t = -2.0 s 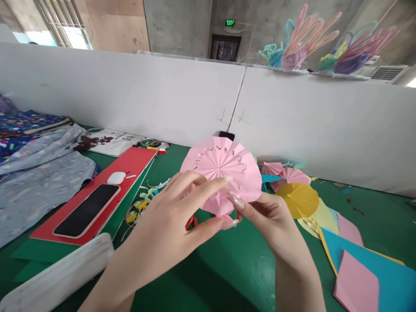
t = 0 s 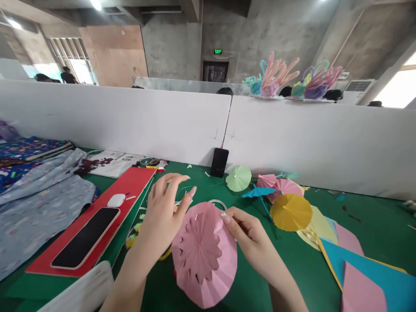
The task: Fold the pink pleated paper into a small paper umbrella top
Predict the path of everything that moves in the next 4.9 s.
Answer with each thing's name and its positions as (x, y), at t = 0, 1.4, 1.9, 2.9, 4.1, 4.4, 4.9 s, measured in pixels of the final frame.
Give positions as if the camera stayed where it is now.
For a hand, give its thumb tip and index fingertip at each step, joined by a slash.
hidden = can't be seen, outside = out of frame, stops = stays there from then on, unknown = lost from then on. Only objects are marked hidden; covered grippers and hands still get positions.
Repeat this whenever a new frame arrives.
pink pleated paper circle: (203, 253) (196, 250) (196, 256) (192, 255) (205, 218) (208, 218) (209, 228)
left hand: (192, 193)/(191, 184) (201, 205)/(205, 199) (203, 209)/(208, 204) (201, 209)/(204, 205) (208, 218)/(209, 227) (214, 222)/(214, 236) (212, 228)/(206, 244)
right hand: (223, 213)/(228, 233) (217, 214)/(230, 234) (216, 218)/(229, 237) (212, 220)/(225, 241) (225, 204)/(228, 227) (225, 209)/(226, 231) (219, 214)/(222, 236)

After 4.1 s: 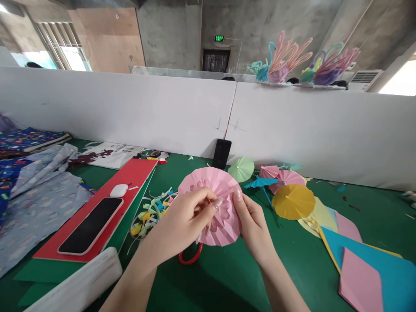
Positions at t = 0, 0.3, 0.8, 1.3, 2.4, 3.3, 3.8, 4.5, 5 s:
pink pleated paper circle: (212, 205) (215, 205) (216, 214) (218, 217) (215, 215) (221, 218) (221, 218) (211, 231) (213, 225)
left hand: (215, 204)/(216, 213) (221, 209)/(221, 222) (219, 214)/(213, 229) (217, 219)/(214, 237) (218, 219)/(212, 232) (229, 217)/(214, 233) (216, 201)/(213, 208) (214, 208)/(212, 191) (214, 204)/(213, 184)
right hand: (232, 191)/(235, 213) (233, 196)/(233, 217) (226, 201)/(229, 222) (225, 208)/(227, 230) (222, 205)/(224, 225) (229, 200)/(228, 223) (243, 196)/(237, 221) (233, 199)/(240, 218) (236, 198)/(246, 219)

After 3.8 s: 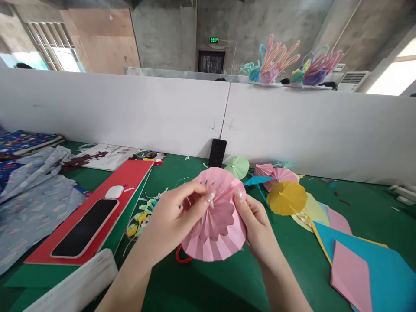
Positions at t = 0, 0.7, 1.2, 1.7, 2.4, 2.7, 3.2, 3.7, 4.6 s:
pink pleated paper circle: (214, 214) (205, 227) (207, 222) (205, 224) (213, 219) (222, 213) (228, 215) (227, 217) (224, 218)
left hand: (209, 198)/(207, 204) (208, 205)/(206, 188) (208, 201)/(207, 182) (206, 202)/(204, 184) (212, 204)/(209, 213) (226, 209)/(226, 218) (230, 214)/(232, 225) (230, 217)/(227, 233) (228, 217)/(224, 230)
right hand: (234, 192)/(230, 216) (226, 196)/(233, 214) (228, 194)/(239, 215) (228, 195)/(238, 215) (231, 190)/(244, 214) (236, 191)/(242, 219) (236, 198)/(234, 224) (233, 201)/(231, 227) (230, 201)/(231, 227)

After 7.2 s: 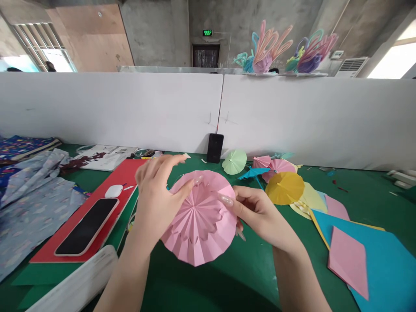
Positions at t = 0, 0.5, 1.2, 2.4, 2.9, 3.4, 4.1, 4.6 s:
pink pleated paper circle: (198, 216) (217, 202) (222, 207) (220, 211) (219, 211) (218, 218) (213, 218) (212, 218)
left hand: (192, 177)/(188, 164) (217, 202)/(217, 215) (223, 205)/(220, 226) (215, 205)/(215, 221) (221, 208)/(219, 224) (222, 210)/(222, 227) (221, 209)/(217, 228) (220, 209)/(215, 227)
right hand: (221, 200)/(230, 216) (231, 187)/(235, 210) (232, 192)/(234, 215) (229, 183)/(229, 205) (230, 187)/(230, 210) (227, 189)/(232, 213) (222, 192)/(232, 214) (221, 191)/(230, 212)

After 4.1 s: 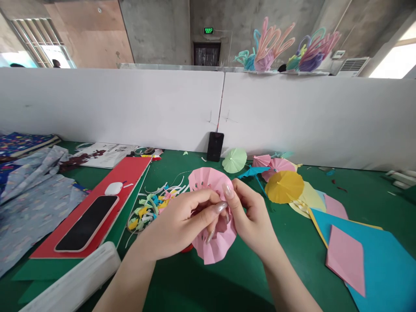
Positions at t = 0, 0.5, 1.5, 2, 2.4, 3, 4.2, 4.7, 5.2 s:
pink pleated paper circle: (213, 215) (212, 215) (219, 201) (221, 217) (213, 239) (209, 242) (209, 259) (207, 265) (208, 273)
left hand: (221, 206)/(217, 224) (220, 205)/(215, 224) (189, 165)/(188, 158) (203, 204)/(201, 200) (201, 219)/(201, 215) (203, 216)/(204, 212) (208, 226)/(210, 222) (210, 231)/(212, 230) (211, 235)/(217, 226)
right hand: (223, 189)/(232, 210) (222, 188)/(230, 209) (246, 171)/(246, 194) (239, 199)/(242, 211) (227, 222)/(226, 214) (223, 227)/(220, 226) (220, 235)/(218, 224) (216, 245)/(218, 241) (215, 248)/(226, 249)

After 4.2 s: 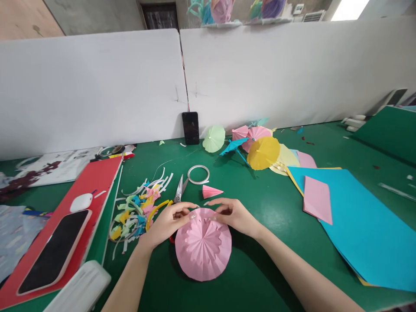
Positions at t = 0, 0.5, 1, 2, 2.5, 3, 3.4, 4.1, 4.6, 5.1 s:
pink pleated paper circle: (203, 244) (202, 250) (204, 257) (216, 265) (212, 257) (215, 257) (219, 262) (220, 256) (219, 256) (218, 252)
left hand: (195, 213)/(198, 208) (198, 217)/(202, 215) (200, 221)/(205, 210) (203, 219)/(211, 210) (200, 214)/(204, 210) (200, 224)/(209, 215) (204, 230)/(214, 222) (197, 212)/(203, 206) (196, 214)/(203, 212) (200, 214)/(206, 212)
right hand: (210, 217)/(206, 207) (207, 228)/(209, 223) (206, 232)/(217, 229) (207, 233)/(211, 228) (209, 227)/(217, 226) (209, 236)/(217, 233) (209, 240)/(216, 239) (209, 233)/(210, 230) (208, 233)/(214, 232) (207, 227)/(208, 221)

